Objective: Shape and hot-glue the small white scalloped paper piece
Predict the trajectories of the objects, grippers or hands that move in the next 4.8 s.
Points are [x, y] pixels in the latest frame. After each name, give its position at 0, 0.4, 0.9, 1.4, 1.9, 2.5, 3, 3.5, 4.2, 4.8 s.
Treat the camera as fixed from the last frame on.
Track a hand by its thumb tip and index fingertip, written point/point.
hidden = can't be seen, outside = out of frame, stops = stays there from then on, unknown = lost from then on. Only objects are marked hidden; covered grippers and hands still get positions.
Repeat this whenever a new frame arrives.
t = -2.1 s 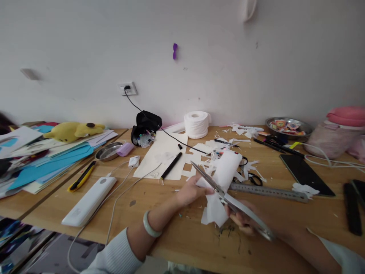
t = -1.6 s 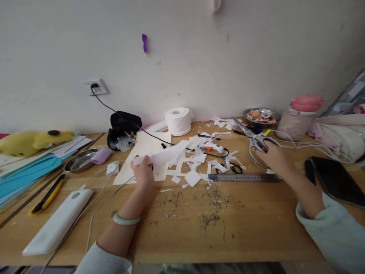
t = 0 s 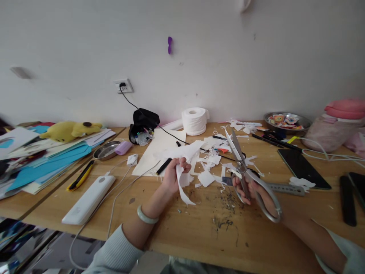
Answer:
large silver scissors: hidden hidden [239, 183] [235, 187] [234, 186] [231, 189] [229, 191] stops
small white tissue strip: [183, 183] [194, 170] [192, 154] [188, 158] [189, 160] [190, 165] [196, 170] [200, 175] [201, 176] [202, 179]
left hand: [183, 161]/[180, 164] [187, 161]/[189, 154] [190, 163]/[185, 153] [182, 156]/[178, 158] [186, 160]/[180, 150] [188, 159]/[182, 149] [190, 160]/[186, 156] [196, 164]/[193, 165] [198, 165]/[195, 167] [201, 168]/[193, 167]

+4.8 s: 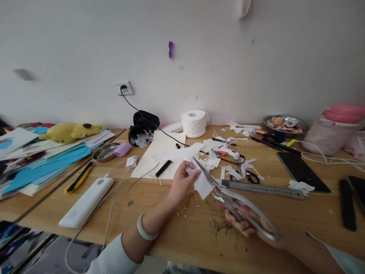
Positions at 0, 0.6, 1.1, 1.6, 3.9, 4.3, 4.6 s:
large silver scissors: [227, 195] [227, 198] [225, 198] [226, 198] hidden [270, 160] [270, 161]
small white tissue strip: [201, 182] [202, 185] [200, 184] [199, 183] [203, 190] [208, 190] [212, 201]
left hand: [201, 170]/[192, 170] [202, 172]/[191, 175] [200, 170]/[190, 174] [198, 169]/[190, 172] [205, 178]/[199, 178] [211, 189]/[203, 162] [217, 199]/[216, 175]
right hand: [237, 206]/[223, 213] [229, 204]/[215, 209] [228, 203]/[216, 211] [229, 201]/[214, 206] unknown

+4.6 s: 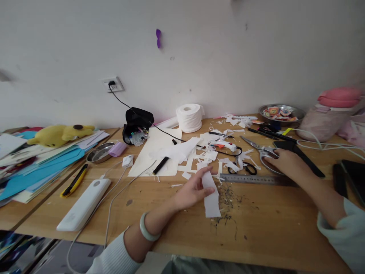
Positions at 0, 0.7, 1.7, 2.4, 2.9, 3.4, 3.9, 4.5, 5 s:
small white tissue strip: [210, 195] [226, 213] [216, 206] [224, 203] [225, 204] [222, 198] [225, 200] [223, 194] [226, 201]
left hand: [215, 192]/[214, 168] [236, 206]/[231, 208] [225, 193]/[219, 178] [229, 197]/[235, 199] [228, 199]/[236, 201] [228, 196]/[233, 198] [227, 197]/[233, 205] [228, 198]/[229, 196] [229, 198]/[226, 204]

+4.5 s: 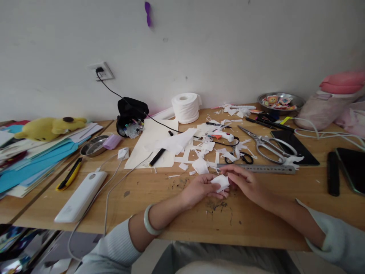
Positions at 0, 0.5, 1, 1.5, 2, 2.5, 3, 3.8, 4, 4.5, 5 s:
small white tissue strip: [220, 183] [223, 190] [221, 183] [222, 182] [223, 181] [224, 182] [226, 183] [228, 174] [226, 175] [229, 174] [242, 153]
scalloped paper piece with drawn pattern: [200, 167] [200, 167] [203, 169] [206, 171] [214, 178] [211, 191] stops
left hand: [225, 187]/[225, 185] [226, 187]/[223, 192] [199, 166]/[199, 159] [207, 181]/[205, 170] [213, 174]/[214, 179] [207, 166]/[202, 173] unknown
right hand: [227, 174]/[219, 174] [221, 187]/[226, 190] [224, 180]/[224, 182] [224, 181]/[222, 182] [225, 177]/[223, 179] [226, 177]/[225, 178] [229, 180]/[227, 181] [231, 170]/[232, 173] [229, 170]/[230, 172] [230, 168]/[231, 171] [245, 154]/[243, 157]

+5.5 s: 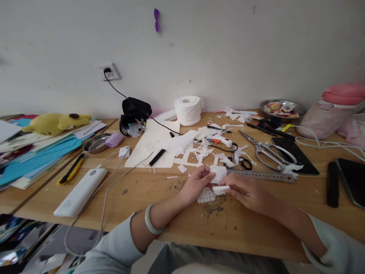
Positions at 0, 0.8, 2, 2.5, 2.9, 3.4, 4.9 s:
small white tissue strip: [221, 190] [219, 194] [229, 167] [228, 179] [225, 186] [224, 193] [224, 194]
left hand: [219, 173]/[211, 176] [213, 168]/[207, 174] [218, 173]/[212, 178] [218, 175]/[209, 179] [212, 168]/[205, 172] unknown
right hand: [227, 190]/[220, 189] [225, 193]/[221, 191] [232, 167]/[229, 168] [232, 178]/[231, 180] [229, 185]/[227, 186] [230, 192]/[225, 191] [229, 192]/[228, 193]

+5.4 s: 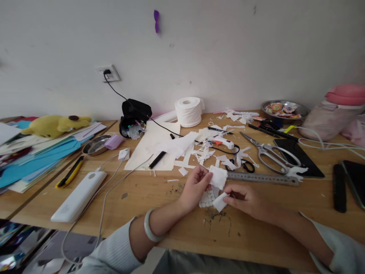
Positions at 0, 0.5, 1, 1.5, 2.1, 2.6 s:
small white tissue strip: [220, 202] [232, 175] hidden hidden hidden hidden
plain white scalloped paper piece: [218, 177] [214, 174] [227, 183] [226, 185] [224, 185] [224, 188]
left hand: [215, 172]/[207, 177] [209, 168]/[204, 174] [222, 185]/[215, 183] [224, 188]/[215, 182] [217, 178]/[217, 180] [216, 184]/[220, 184]
right hand: [224, 198]/[224, 202] [235, 173]/[238, 177] [233, 178]/[231, 178] [231, 179]/[234, 181] [229, 186]/[232, 191] [228, 184]/[228, 187]

